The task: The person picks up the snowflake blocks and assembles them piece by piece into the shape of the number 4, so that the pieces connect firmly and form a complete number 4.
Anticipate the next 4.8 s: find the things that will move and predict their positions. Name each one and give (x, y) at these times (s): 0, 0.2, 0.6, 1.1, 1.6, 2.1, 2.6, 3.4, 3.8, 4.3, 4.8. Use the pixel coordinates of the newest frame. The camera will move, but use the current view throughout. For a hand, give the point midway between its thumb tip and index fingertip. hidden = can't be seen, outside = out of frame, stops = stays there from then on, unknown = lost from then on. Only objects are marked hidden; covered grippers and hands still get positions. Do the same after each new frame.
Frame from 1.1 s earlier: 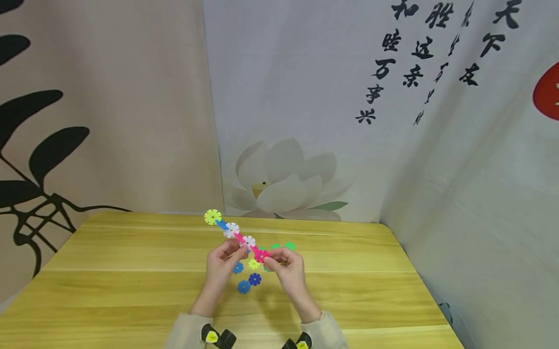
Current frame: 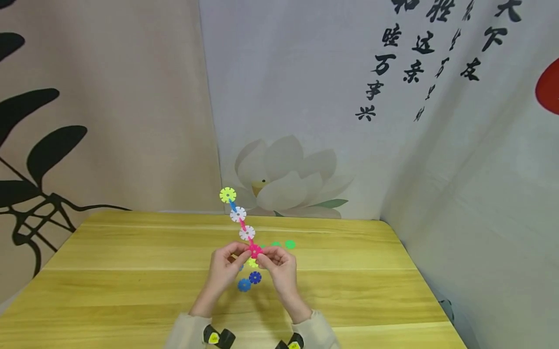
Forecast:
multicolored snowflake block chain: (243, 224) (243, 226) (248, 223) (251, 226) (249, 223) (249, 226) (250, 224) (254, 228) stops
yellow snowflake block: hidden hidden hidden (285, 257) (285, 258) (288, 263) (276, 261) (253, 253) (250, 255) (249, 252) (249, 251)
left hand: (247, 251) (243, 254) (235, 252) (233, 250) stops
right hand: (254, 253) (257, 255) (273, 254) (280, 255) (281, 258) (284, 263) (273, 258) (251, 250) (248, 250) (248, 246) (245, 246)

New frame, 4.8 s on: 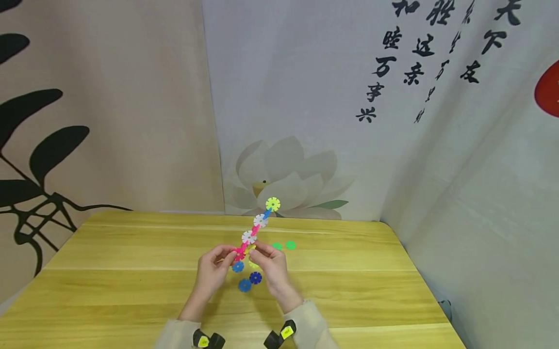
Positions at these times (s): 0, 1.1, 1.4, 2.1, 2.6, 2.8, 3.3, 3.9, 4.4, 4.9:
multicolored snowflake block chain: (255, 230) (254, 232) (254, 231) (253, 228) (252, 230) (252, 230) (247, 220) (258, 219) (265, 221) (264, 222)
left hand: (232, 251) (231, 255) (232, 254) (233, 253) (232, 256) (231, 255) (230, 246) (235, 244) (240, 242) (242, 242)

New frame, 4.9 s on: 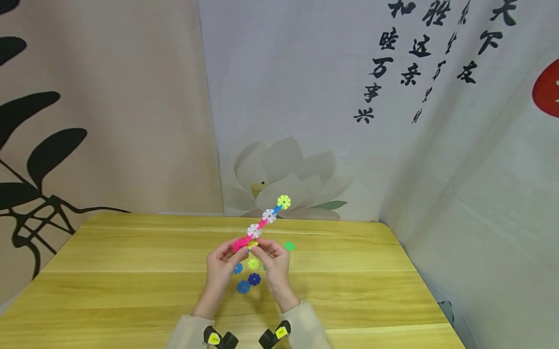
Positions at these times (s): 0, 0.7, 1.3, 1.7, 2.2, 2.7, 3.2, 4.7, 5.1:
light green snowflake block: (289, 246) (289, 246) (289, 246) (289, 246) (289, 246) (289, 246) (289, 247) (255, 243) (254, 245)
left hand: (240, 244) (242, 244) (238, 245) (236, 247) (232, 246) stops
right hand: (249, 244) (249, 243) (248, 243) (257, 238) (272, 238) (283, 244) (284, 251) (255, 241) (255, 243)

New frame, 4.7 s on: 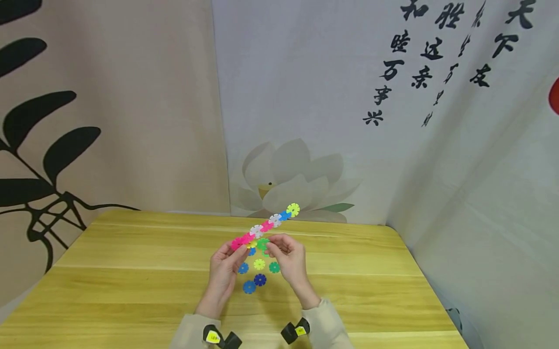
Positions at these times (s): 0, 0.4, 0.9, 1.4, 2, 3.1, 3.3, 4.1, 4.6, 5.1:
light green snowflake block: (263, 243) (262, 245) (260, 243) (266, 241) (265, 245) (263, 244) (263, 245) (257, 246) (252, 246) (252, 243)
right hand: (262, 242) (262, 243) (260, 242) (265, 240) (265, 243) (262, 242) (261, 243) (256, 245) (250, 245) (249, 243)

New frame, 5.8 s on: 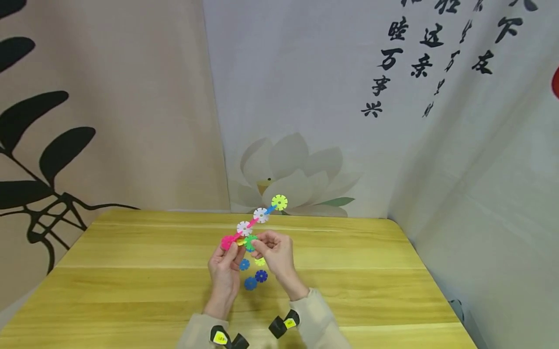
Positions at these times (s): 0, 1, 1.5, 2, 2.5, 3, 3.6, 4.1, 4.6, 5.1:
light green snowflake block: (250, 243) (252, 234) (255, 233) (254, 232) (253, 233) stops
light green snowflake block: hidden hidden hidden hidden hidden (282, 246) (285, 245) (284, 246) (275, 245) (267, 239)
left hand: (230, 239) (232, 235) (245, 237) (249, 235) (249, 235) (244, 236) (243, 235) (242, 235) (241, 238) (244, 240)
right hand: (247, 241) (251, 234) (255, 232) (255, 233) (257, 232) (271, 244) (279, 244) (279, 247) (271, 242) (266, 237)

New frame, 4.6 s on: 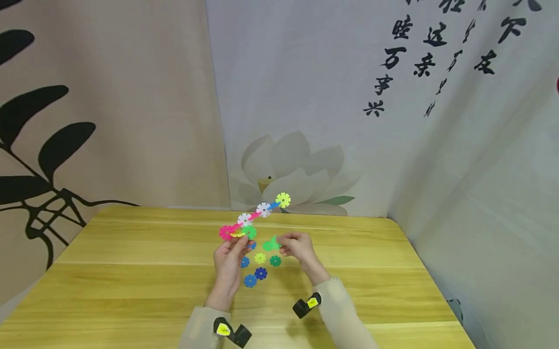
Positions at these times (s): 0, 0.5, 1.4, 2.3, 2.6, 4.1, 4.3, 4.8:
multicolored snowflake block chain: (255, 215) (258, 217) (263, 227) (256, 220) (255, 219) (254, 221) (254, 221) (258, 224)
light green snowflake block: (275, 243) (268, 237) (262, 244) (259, 235) (258, 235) (259, 237) stops
dark green snowflake block: (275, 261) (275, 261) (275, 261) (275, 261) (274, 263) (275, 238) (271, 238) (273, 242)
right hand: (272, 240) (267, 235) (261, 239) (267, 254) (267, 257) (274, 237) stops

